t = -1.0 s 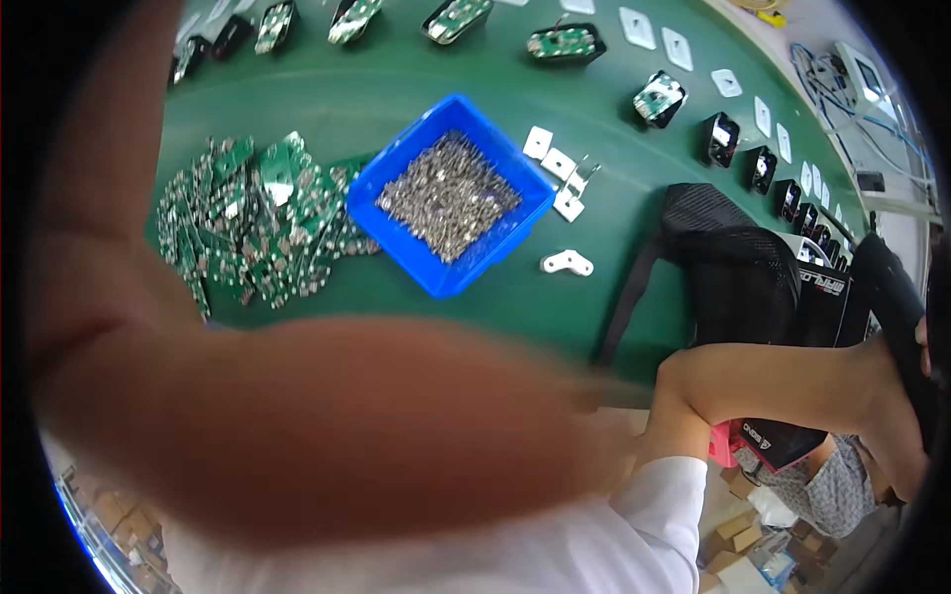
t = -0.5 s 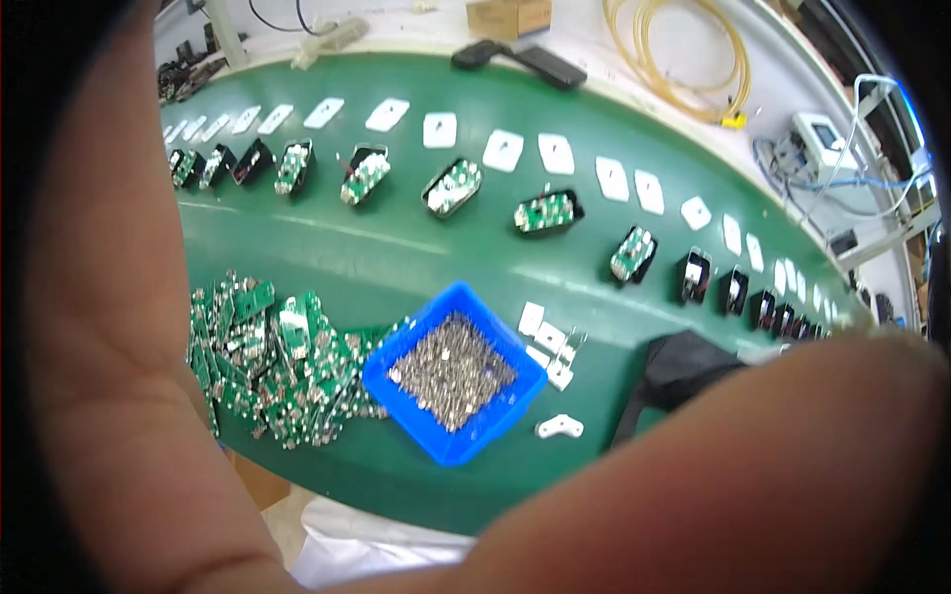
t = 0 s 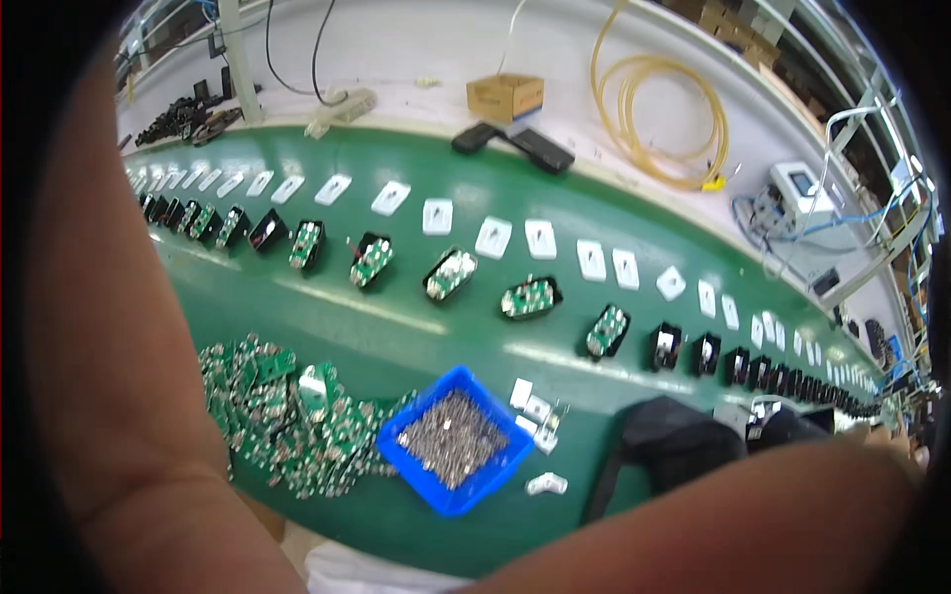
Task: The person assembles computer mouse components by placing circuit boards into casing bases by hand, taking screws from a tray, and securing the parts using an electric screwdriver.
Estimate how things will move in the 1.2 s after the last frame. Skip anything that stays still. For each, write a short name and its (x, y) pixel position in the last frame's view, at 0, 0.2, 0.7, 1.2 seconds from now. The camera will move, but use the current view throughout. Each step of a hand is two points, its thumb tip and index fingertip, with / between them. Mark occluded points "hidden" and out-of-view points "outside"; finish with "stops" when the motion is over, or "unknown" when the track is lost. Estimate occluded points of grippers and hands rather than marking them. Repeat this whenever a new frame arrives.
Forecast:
black electric screwdriver: (810, 429) (837, 444) (863, 504) (858, 534)
left hand: (317, 346)/(248, 256) (259, 406)/(179, 292) (175, 567)/(56, 407) unknown

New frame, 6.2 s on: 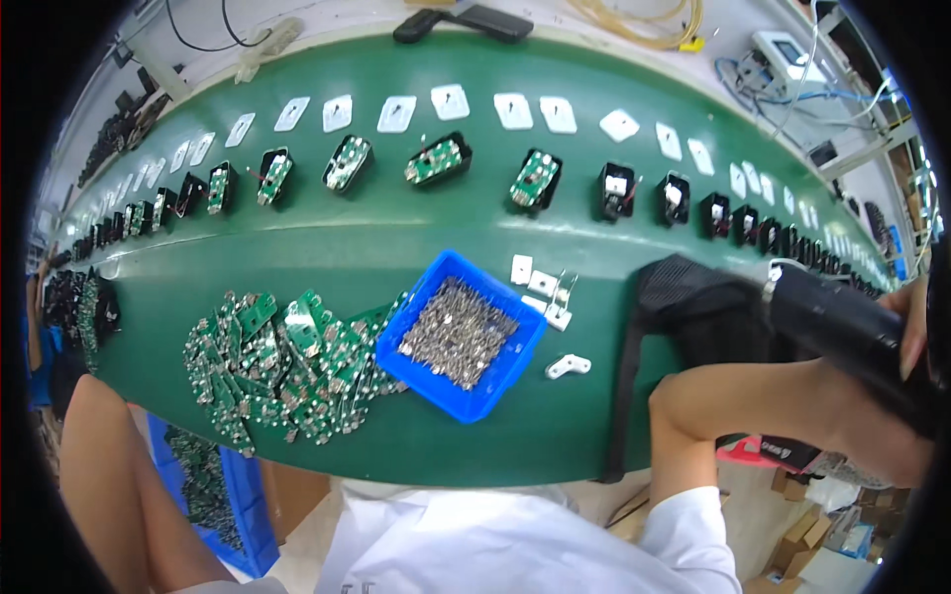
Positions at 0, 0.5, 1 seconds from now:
black electric screwdriver: hidden (849, 352) (877, 335)

